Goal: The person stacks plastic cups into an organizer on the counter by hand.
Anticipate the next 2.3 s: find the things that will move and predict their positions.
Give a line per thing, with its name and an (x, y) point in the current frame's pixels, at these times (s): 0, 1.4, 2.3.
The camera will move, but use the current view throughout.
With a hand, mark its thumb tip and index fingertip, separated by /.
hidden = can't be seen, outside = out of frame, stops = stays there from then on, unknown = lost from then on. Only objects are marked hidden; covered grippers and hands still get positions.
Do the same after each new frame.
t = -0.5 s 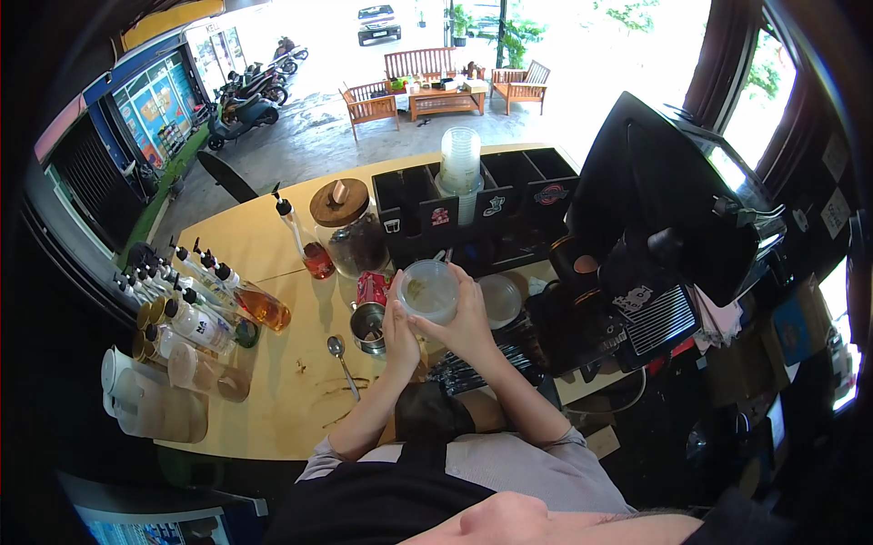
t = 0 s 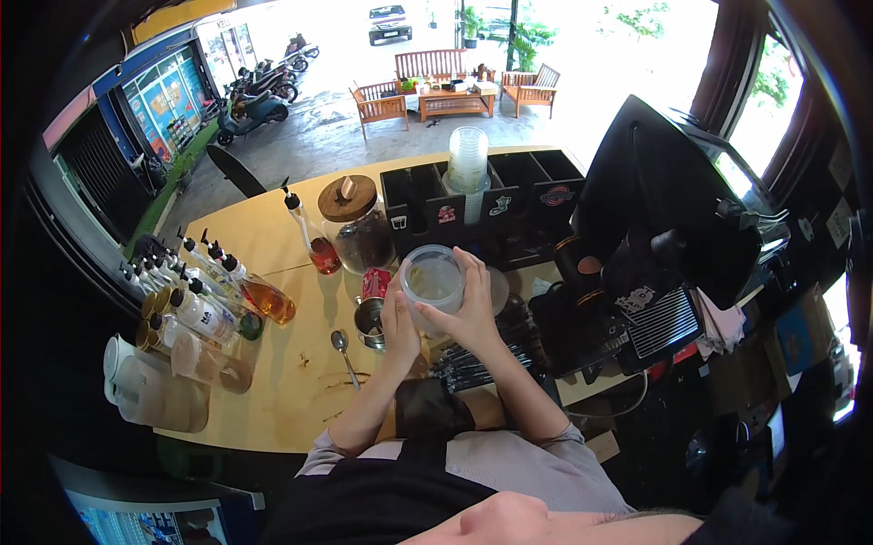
clear plastic cup: (432, 282) (438, 207) (412, 172)
left hand: (395, 290)/(406, 266) (376, 212)/(398, 186) (384, 171)/(387, 149)
right hand: (422, 306)/(460, 249) (424, 250)/(465, 190) (405, 176)/(415, 140)

